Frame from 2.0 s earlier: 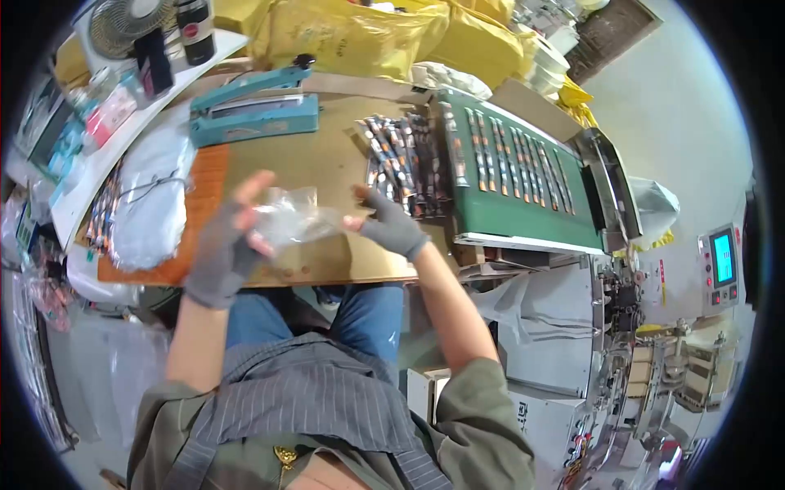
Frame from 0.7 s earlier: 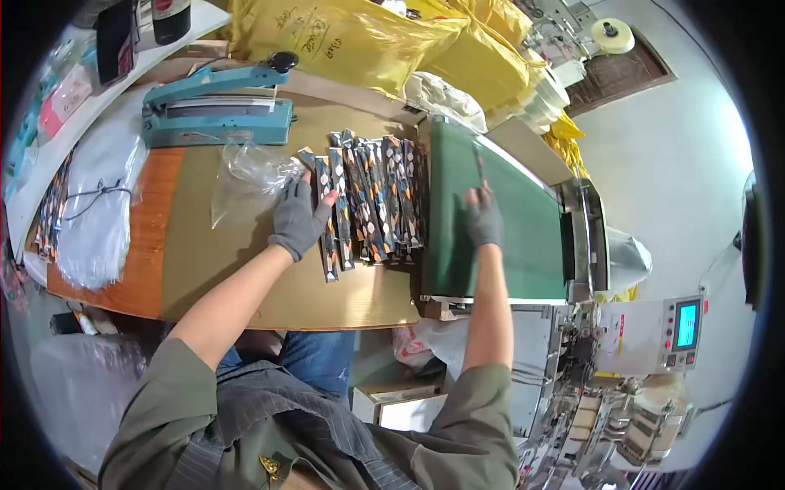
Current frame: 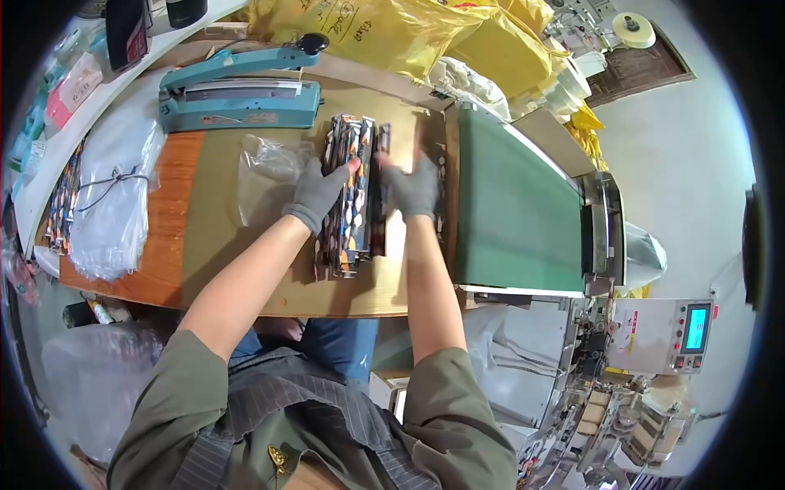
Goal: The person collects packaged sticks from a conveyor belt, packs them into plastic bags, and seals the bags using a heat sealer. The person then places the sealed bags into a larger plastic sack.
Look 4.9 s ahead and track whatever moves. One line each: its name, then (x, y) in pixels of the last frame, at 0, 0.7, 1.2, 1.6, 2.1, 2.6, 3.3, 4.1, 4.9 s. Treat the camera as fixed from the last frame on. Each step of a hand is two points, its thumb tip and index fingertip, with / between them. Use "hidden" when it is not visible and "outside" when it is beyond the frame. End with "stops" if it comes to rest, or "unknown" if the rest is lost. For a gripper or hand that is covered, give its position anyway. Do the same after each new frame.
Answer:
clear plastic bag: (270, 178) (244, 141) (187, 243) (161, 324) (240, 359) (301, 221) (210, 329) (216, 160) (188, 184)
bundle of patterned wrapped sticks: (351, 196) (295, 214) (250, 423) (251, 422) (250, 392) (288, 254) (203, 361) (212, 164) (186, 188)
left hand: (357, 161)/(336, 170) (308, 264)/(286, 149) (253, 361)/(285, 325) (229, 368)/(235, 334) (279, 428)/(267, 412) (225, 176)/(225, 173) (207, 291)/(215, 199) (222, 114)/(224, 113) (176, 170)/(181, 162)
right hand: (384, 161)/(409, 167) (307, 261)/(348, 148) (232, 344)/(225, 279) (244, 312)/(229, 272) (285, 372)/(290, 358) (410, 180)/(411, 171) (304, 220)/(314, 226) (290, 40)/(306, 47) (287, 235)/(320, 196)

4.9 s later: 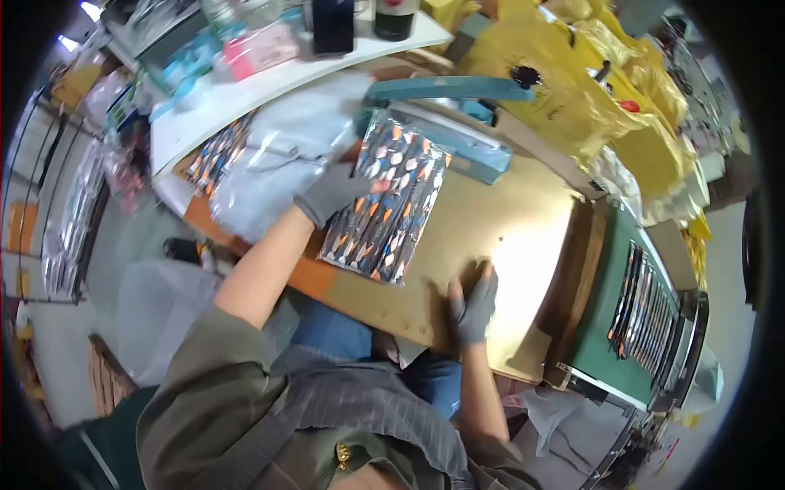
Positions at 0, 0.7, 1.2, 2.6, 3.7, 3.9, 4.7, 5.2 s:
clear plastic bag: (385, 198) (366, 212) stops
bundle of patterned wrapped sticks: (384, 202) (366, 212) stops
clear plastic bag: hidden (345, 294) (423, 346) (408, 204) (426, 222) (424, 223) (458, 229) (435, 217)
bundle of patterned wrapped sticks: hidden hidden (544, 256) (544, 256) (544, 256) (544, 256) (503, 245) (503, 258)
left hand: (377, 181)/(377, 174) (341, 285)/(345, 302) (432, 347)/(466, 323) (457, 216)/(444, 190) (465, 236)/(461, 209) (470, 238)/(464, 211) (532, 224)/(522, 233) (485, 311)/(502, 233)
right hand: (459, 278)/(494, 254) (437, 331)/(450, 302) (453, 341)/(463, 310) (439, 346)/(477, 320) (650, 316)/(662, 329) (648, 318)/(655, 327) (521, 229)/(508, 228) (483, 313)/(541, 227)

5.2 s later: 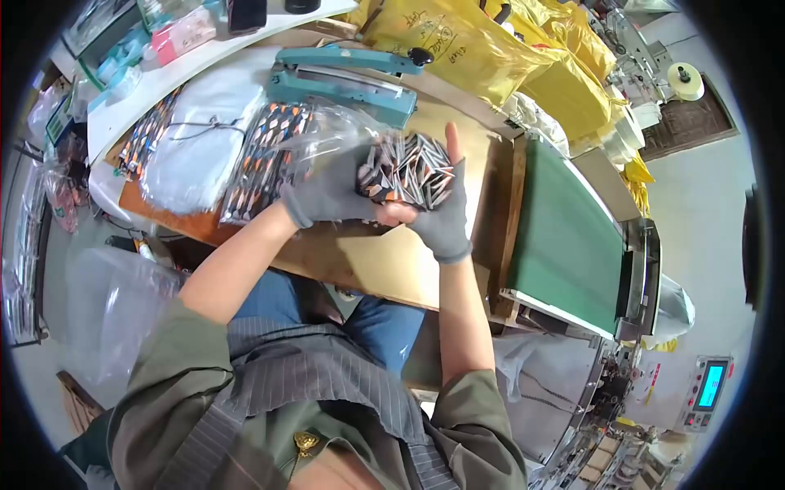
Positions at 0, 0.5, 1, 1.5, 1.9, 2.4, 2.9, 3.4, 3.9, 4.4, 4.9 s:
clear plastic bag: (264, 162) (264, 162) (264, 162) (264, 162) (264, 162) (264, 162) (264, 162) (264, 162) (264, 162) (251, 160) (83, 275)
bundle of patterned wrapped sticks: (264, 162) (264, 162) (264, 162) (264, 162) (264, 162) (264, 162) (264, 162) (264, 162) (264, 162) (251, 160) (87, 279)
clear plastic bag: (331, 135) (365, 202) (401, 274) (389, 277) (418, 210) (371, 241) (325, 163) (330, 139) (326, 137) (128, 275) hidden
bundle of patterned wrapped sticks: (407, 171) (336, 329) (357, 344) (387, 270) (411, 207) (373, 236) (326, 174) (332, 150) (326, 147) (145, 277) hidden
left hand: (394, 217)/(400, 144) (321, 270)/(352, 249) (340, 317)/(330, 308) (385, 205)/(379, 191) (409, 134)/(406, 135) (445, 184)/(449, 153) (344, 124)/(345, 124) (338, 106)/(336, 107) (333, 104)/(330, 104) (129, 276)/(120, 254) (102, 323)/(93, 301)
right hand: (387, 209)/(436, 131) (340, 275)/(328, 256) (408, 312)/(378, 294) (451, 264)/(464, 262) (514, 196)/(510, 192) (465, 195)/(476, 189) (404, 31)/(421, 44) (403, 62)/(411, 71) (403, 71)/(408, 76) (249, 159)/(251, 150) (103, 295)/(99, 250)

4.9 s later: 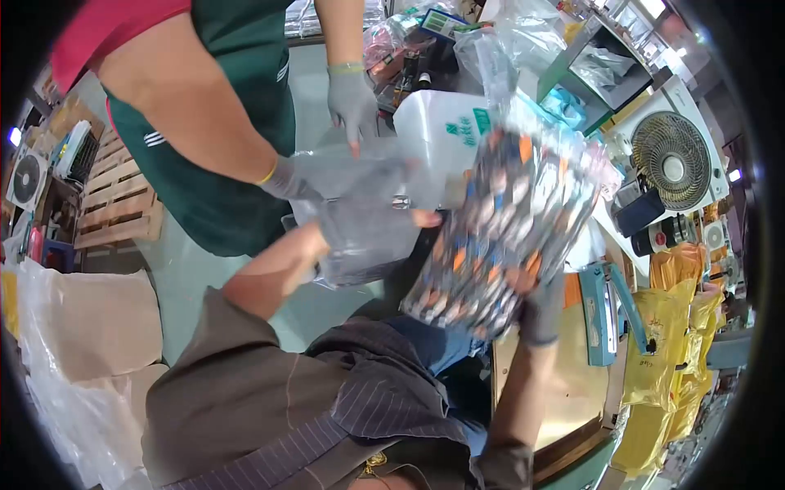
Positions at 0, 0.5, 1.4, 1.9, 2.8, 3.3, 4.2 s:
clear plastic bag: (503, 227) (362, 204) hidden hidden hidden hidden hidden
bundle of patterned wrapped sticks: (500, 233) (362, 206) hidden hidden hidden hidden hidden
clear plastic bag: hidden hidden hidden (544, 343) (523, 474) (530, 447) (575, 327)
left hand: (411, 223)/(421, 199) (392, 276)/(381, 272) (553, 245)/(553, 238) (535, 384)/(527, 372) (540, 445)/(539, 448) (551, 433)/(545, 435) (565, 372)/(574, 351)
right hand: (511, 272)/(522, 239) (372, 233)/(372, 208) (515, 406)/(525, 404) (521, 409)/(528, 405) outside (532, 474)/(529, 473) (577, 429)/(576, 444)

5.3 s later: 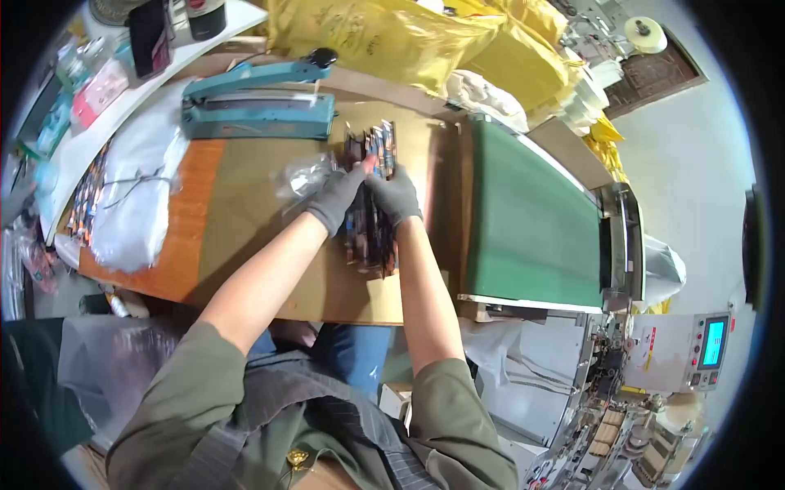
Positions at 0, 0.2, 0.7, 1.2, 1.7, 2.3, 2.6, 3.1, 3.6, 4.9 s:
clear plastic bag: (304, 181) (278, 185) (242, 176) (278, 253) (320, 325) (359, 231) (357, 222) (253, 276) (264, 200) (209, 192)
bundle of patterned wrapped sticks: (370, 202) (340, 215) (287, 234) (284, 373) (303, 383) (353, 239) (345, 237) (248, 293) (259, 209) (207, 200)
left hand: (373, 158)/(358, 171) (354, 187)/(337, 191) (284, 291)/(283, 214) (266, 322)/(270, 283) (278, 382)/(263, 375) (287, 209)/(281, 218) (289, 183)/(289, 187) (222, 262)/(236, 186) (253, 167)/(257, 162) (191, 172)/(190, 162)
right hand: (371, 168)/(389, 175) (350, 177)/(344, 181) (241, 288)/(308, 175) (277, 344)/(262, 322) (340, 394)/(300, 373) (427, 243)/(433, 232) (448, 224)/(445, 216) (306, 237)/(334, 230) (292, 41)/(332, 38) (296, 295)/(321, 262)

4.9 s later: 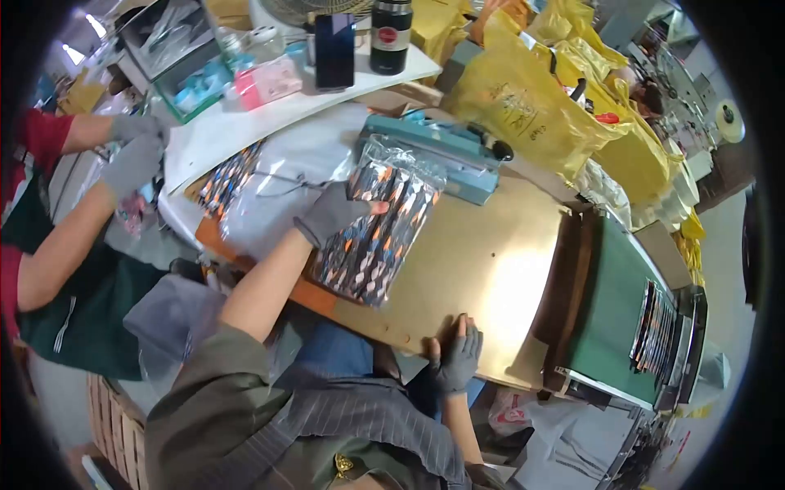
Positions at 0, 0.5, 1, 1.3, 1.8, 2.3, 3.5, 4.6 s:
clear plastic bag: (380, 223) (357, 234) (357, 234) (357, 234) (357, 234) (357, 234) (357, 234) hidden
bundle of patterned wrapped sticks: (378, 230) (358, 236) (358, 236) (358, 236) (358, 236) (358, 236) (358, 236) hidden
clear plastic bag: hidden hidden (434, 305) (453, 299) (412, 216) (412, 212) (395, 217) (412, 210)
left hand: (383, 203)/(375, 192) (280, 204)/(280, 214) (394, 280)/(418, 276) (439, 240)/(457, 221) (440, 231)/(428, 204) (439, 229)/(429, 205) (436, 234)/(426, 209) (442, 225)/(435, 203)
right hand: (433, 336)/(464, 314) (435, 344)/(458, 324) (468, 321)/(471, 320) (482, 355)/(503, 340) (455, 368)/(493, 338) (455, 368)/(494, 339) (458, 363)/(496, 337) (436, 359)/(487, 323)

